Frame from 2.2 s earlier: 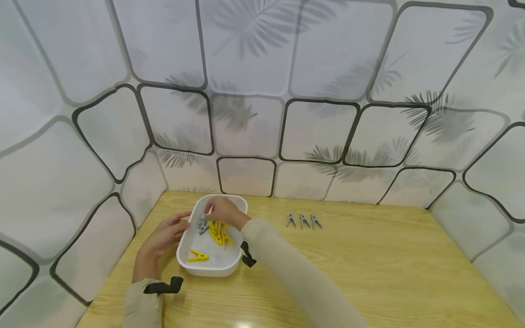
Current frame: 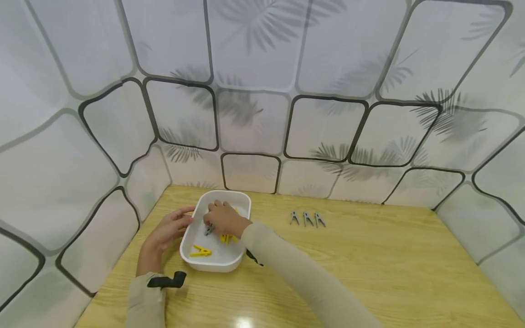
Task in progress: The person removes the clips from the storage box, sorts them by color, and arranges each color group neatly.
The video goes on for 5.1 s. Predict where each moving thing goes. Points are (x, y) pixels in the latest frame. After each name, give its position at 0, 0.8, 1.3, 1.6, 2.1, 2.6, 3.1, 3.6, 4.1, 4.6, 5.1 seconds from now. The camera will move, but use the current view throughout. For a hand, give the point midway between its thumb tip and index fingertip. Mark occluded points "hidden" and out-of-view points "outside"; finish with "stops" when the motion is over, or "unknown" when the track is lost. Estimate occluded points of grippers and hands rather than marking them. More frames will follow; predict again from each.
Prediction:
gray clothespin: (208, 231) (205, 223) (220, 200) (239, 195) (278, 189) (327, 194) (333, 204) (336, 210) (338, 206) (331, 216) (330, 218)
right hand: (210, 229) (206, 223) (221, 203) (240, 196) (277, 190) (325, 194) (330, 204) (334, 210) (336, 207) (331, 216) (330, 217)

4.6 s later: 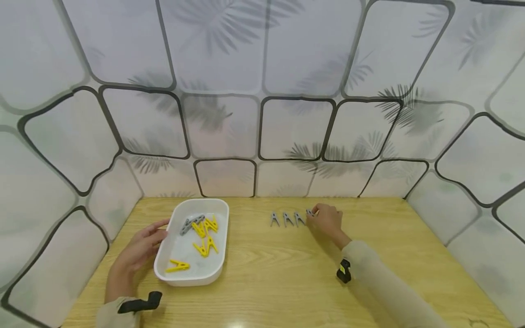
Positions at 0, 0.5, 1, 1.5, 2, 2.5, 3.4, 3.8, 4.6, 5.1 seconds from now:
gray clothespin: (185, 227) (185, 227) (185, 227) (185, 227) (185, 227) (185, 227) (185, 227) (185, 229) (184, 234) (180, 241)
right hand: (310, 214) (309, 215) (309, 206) (285, 192) (239, 185) (195, 199) (186, 224) (186, 224) (187, 230) (184, 238)

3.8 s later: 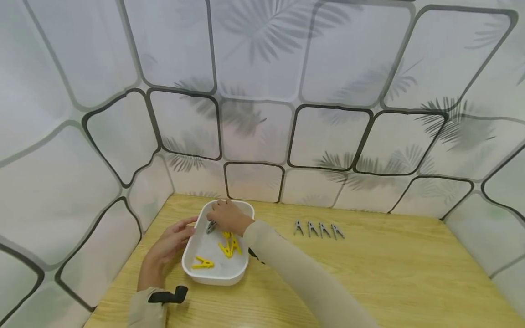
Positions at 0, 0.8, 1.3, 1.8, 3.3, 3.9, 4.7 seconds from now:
gray clothespin: (211, 228) (210, 233) (207, 239) (211, 236) (302, 207) (345, 209) (349, 224)
right hand: (212, 223) (212, 229) (210, 237) (215, 236) (304, 210) (345, 212) (351, 226)

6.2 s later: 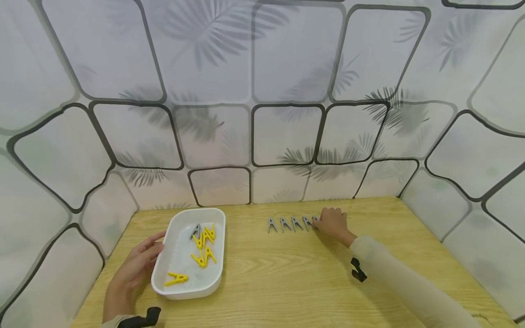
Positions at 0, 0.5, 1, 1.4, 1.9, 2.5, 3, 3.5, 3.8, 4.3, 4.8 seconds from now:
right hand: (318, 223) (317, 220) (316, 218) (302, 206) (235, 202) (200, 221) (196, 226) (196, 227) (196, 229) (192, 237) (191, 240)

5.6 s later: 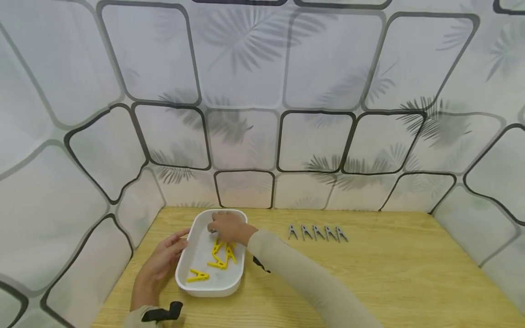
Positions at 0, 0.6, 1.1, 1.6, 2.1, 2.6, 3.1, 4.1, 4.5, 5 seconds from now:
gray clothespin: (214, 231) (221, 226) (247, 211) (296, 209) (338, 209) (353, 219) (356, 227) (355, 233) stops
right hand: (214, 237) (222, 226) (250, 209) (298, 209) (340, 211) (356, 220) (360, 229) (357, 238) (349, 231) (294, 214)

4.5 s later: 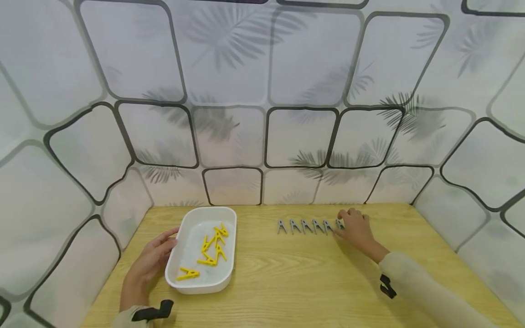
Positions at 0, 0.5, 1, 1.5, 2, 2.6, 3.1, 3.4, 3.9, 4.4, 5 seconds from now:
yellow clothespin: (221, 252) (221, 252) (221, 252) (221, 252) (217, 249) (210, 251) (211, 250) (212, 250) (210, 251) (208, 246) (218, 236)
right hand: (336, 224) (283, 209) (229, 230) (219, 251) (216, 256) (211, 255) (215, 253) (219, 256) (214, 254) (208, 249) (217, 236)

